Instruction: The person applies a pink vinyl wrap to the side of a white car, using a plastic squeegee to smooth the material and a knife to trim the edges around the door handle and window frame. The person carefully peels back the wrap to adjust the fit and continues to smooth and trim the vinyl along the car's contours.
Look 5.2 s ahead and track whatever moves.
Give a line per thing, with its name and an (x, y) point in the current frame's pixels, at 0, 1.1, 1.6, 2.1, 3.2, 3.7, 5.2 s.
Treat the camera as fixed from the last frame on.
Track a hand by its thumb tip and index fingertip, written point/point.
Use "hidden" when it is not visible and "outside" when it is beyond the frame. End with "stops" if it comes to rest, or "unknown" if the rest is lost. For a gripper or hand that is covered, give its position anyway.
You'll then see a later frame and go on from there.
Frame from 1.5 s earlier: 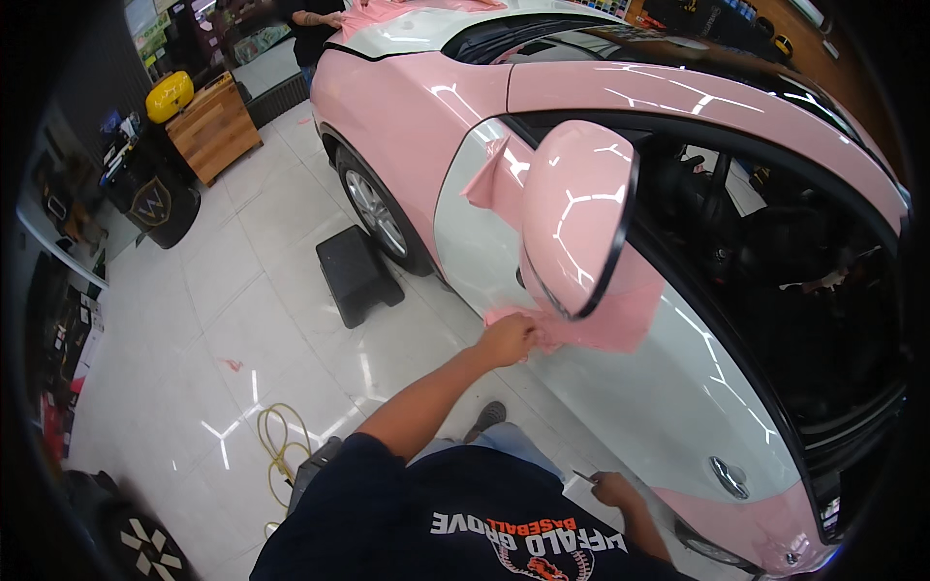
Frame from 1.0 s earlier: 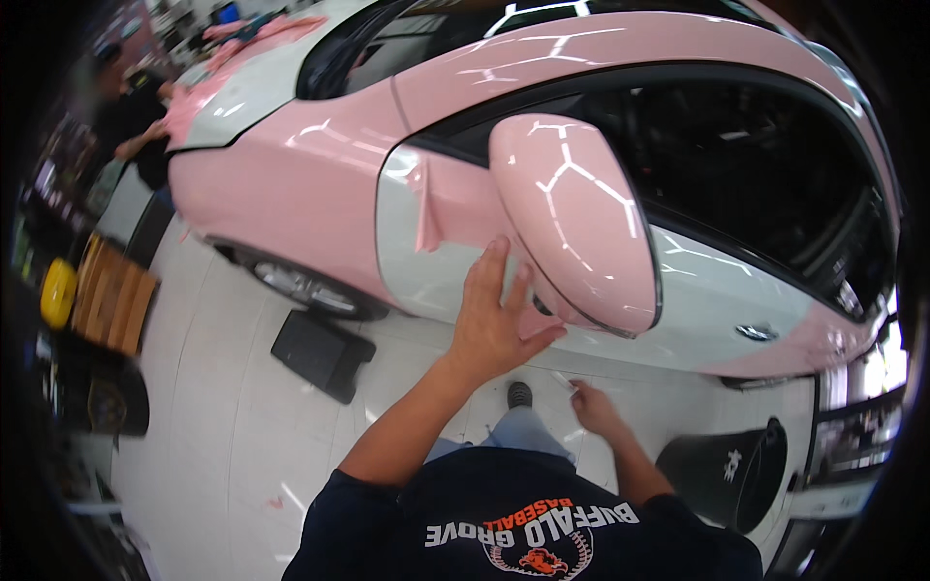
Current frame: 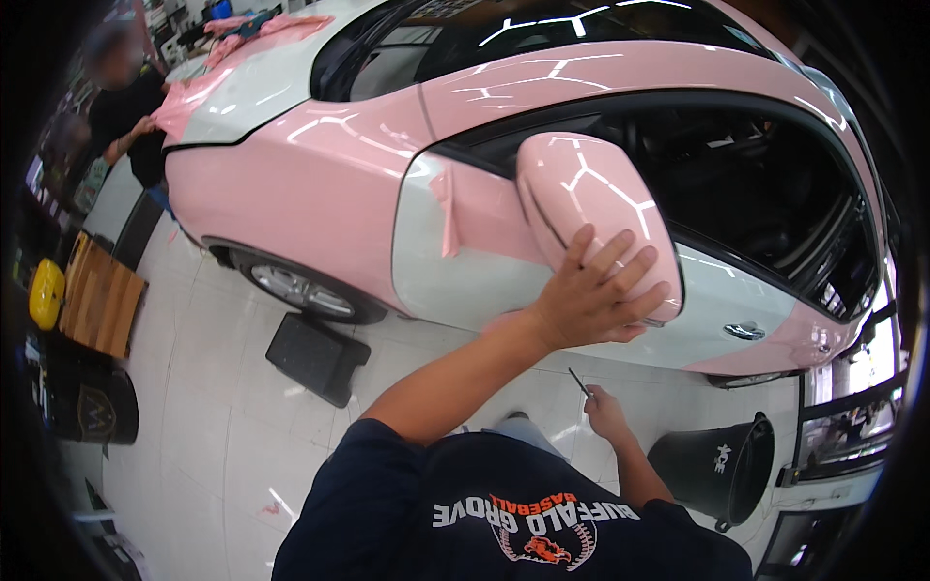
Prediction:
slim metal utility knife: (580, 383) (598, 329) hidden hidden hidden hidden hidden
left hand: (643, 326)/(662, 289) (615, 313)/(630, 278) (514, 314)/(498, 285) (505, 236)/(492, 210) (499, 227)/(487, 200) unknown
right hand: (590, 401)/(586, 388) (618, 346)/(604, 331) (618, 263)/(613, 253) unknown

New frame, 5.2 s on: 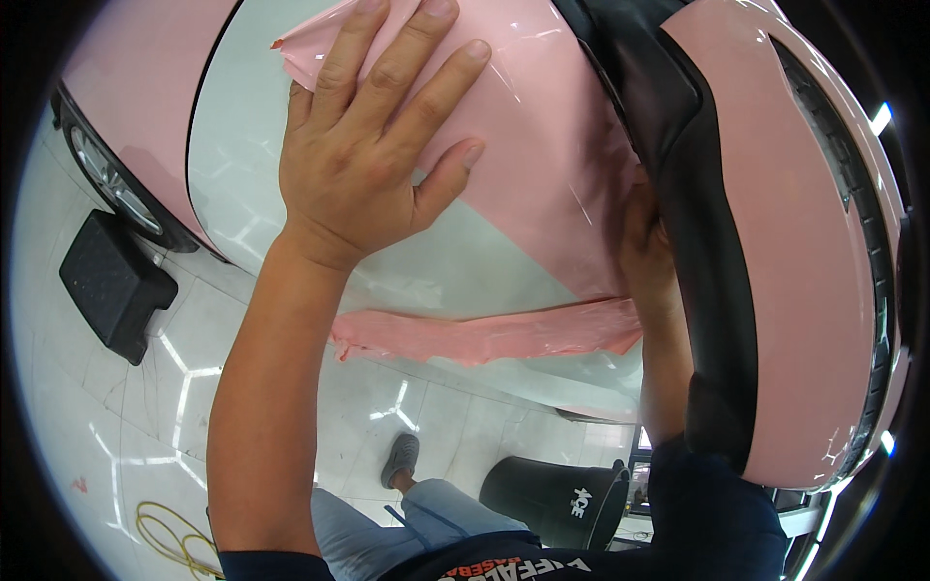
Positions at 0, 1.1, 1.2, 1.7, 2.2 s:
slim metal utility knife: hidden (670, 178) (671, 180) (688, 178) (687, 191)
left hand: (458, 130)/(470, 52) (466, 114)/(464, 31) (474, 122)/(469, 36) (445, 99)/(459, 26) (436, 89)/(453, 21)

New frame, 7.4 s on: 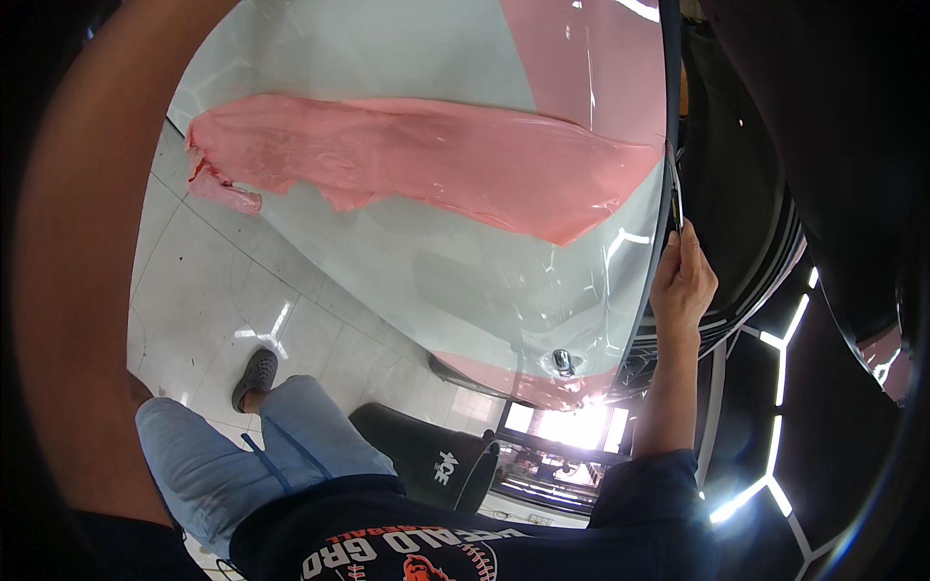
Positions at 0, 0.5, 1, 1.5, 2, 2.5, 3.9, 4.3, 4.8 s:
slim metal utility knife: (679, 203) (676, 206) (674, 213) (657, 221) (646, 219) (651, 225) (661, 161) (663, 169) (669, 169)
partly peeled pink vinyl sheet: (429, 160) (429, 160) (429, 160) (429, 160) (518, 148) (528, 187) (553, 184) (529, 140) (614, 48)
right hand: (676, 233)/(681, 214) (672, 237)/(678, 218) (671, 246)/(677, 227) (633, 251)/(639, 237) (631, 250)/(638, 238) (638, 248)/(647, 238) (656, 170)/(638, 179) (658, 176)/(638, 187) (664, 176)/(642, 186)

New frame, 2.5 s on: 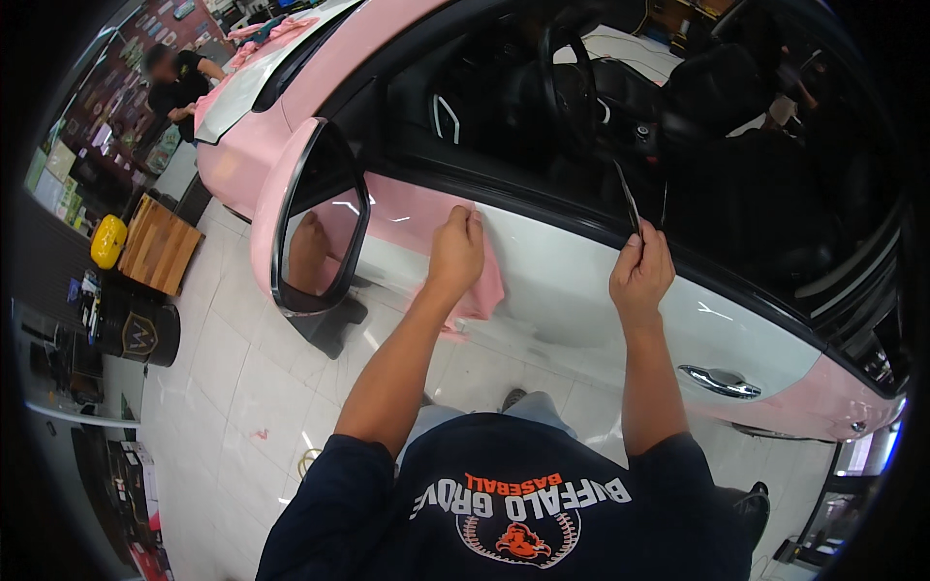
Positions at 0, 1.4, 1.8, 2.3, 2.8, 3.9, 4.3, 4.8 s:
slim metal utility knife: (631, 205) (593, 146) (608, 146) (605, 143) (603, 145) (642, 147) (578, 148) (578, 149)
partly peeled pink vinyl sheet: (472, 276) (449, 278) (414, 279) (382, 251) (375, 246) (313, 236) (376, 248) (376, 248)
left hand: (475, 212)/(473, 220) (454, 265)/(449, 284) (404, 302)/(407, 294) (336, 315)/(341, 320) (306, 322)/(310, 337) (339, 289)/(324, 255) (360, 241)/(343, 216) (238, 185)/(233, 183)
right hand: (637, 234)/(639, 219) (587, 163)/(599, 178) (598, 162)/(610, 181) (597, 159)/(605, 180) (591, 155)/(604, 174) (629, 164)/(643, 189) (572, 167)/(583, 183) (570, 155)/(575, 167)

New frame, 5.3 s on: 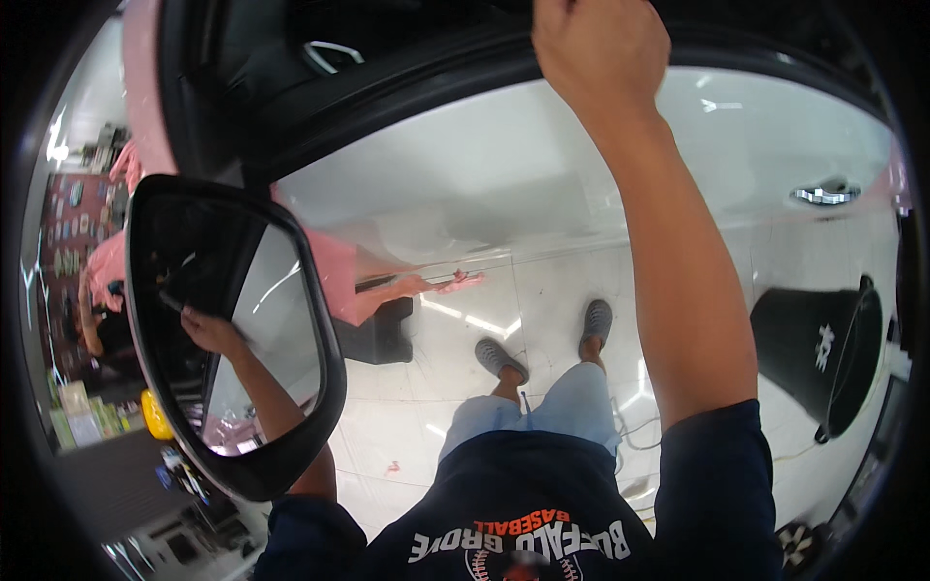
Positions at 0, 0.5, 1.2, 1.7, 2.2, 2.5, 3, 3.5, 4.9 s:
slim metal utility knife: outside outside outside (384, 124) (367, 134) (363, 136) (368, 116) (337, 131) (321, 139)
left hand: (181, 305)/(183, 303) (384, 210)/(346, 186) (376, 179)/(334, 158) (372, 179)/(322, 166) (376, 174)/(328, 164) (376, 176)/(329, 165) (379, 172)/(335, 157) (370, 176)/(320, 168) (366, 168)/(317, 167)
right hand: outside outside outside (449, 120)/(400, 111) (432, 128)/(390, 112) (416, 127)/(382, 112) (405, 119)/(406, 100) (417, 117)/(366, 109) (381, 117)/(335, 119)

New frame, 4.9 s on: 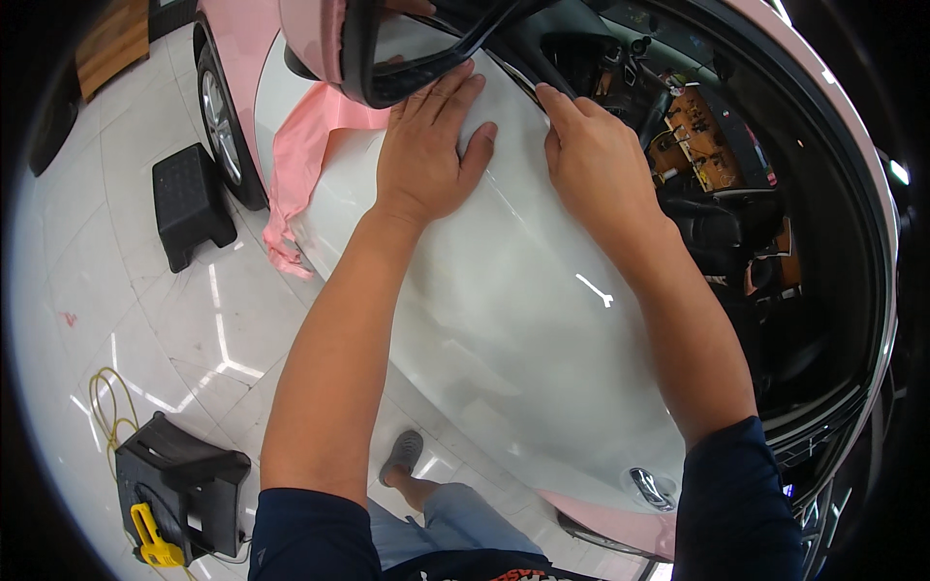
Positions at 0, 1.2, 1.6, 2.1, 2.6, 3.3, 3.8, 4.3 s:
slim metal utility knife: (525, 81) (527, 86) (543, 79) (530, 84) (530, 87) (533, 86) (539, 94) (548, 100)
right hand: (557, 135)/(546, 94) (568, 137)/(552, 101) (571, 133)/(559, 94) (565, 133)/(548, 91) (565, 136)/(550, 96) (572, 137)/(556, 98) (577, 146)/(561, 105) (585, 152)/(570, 111)

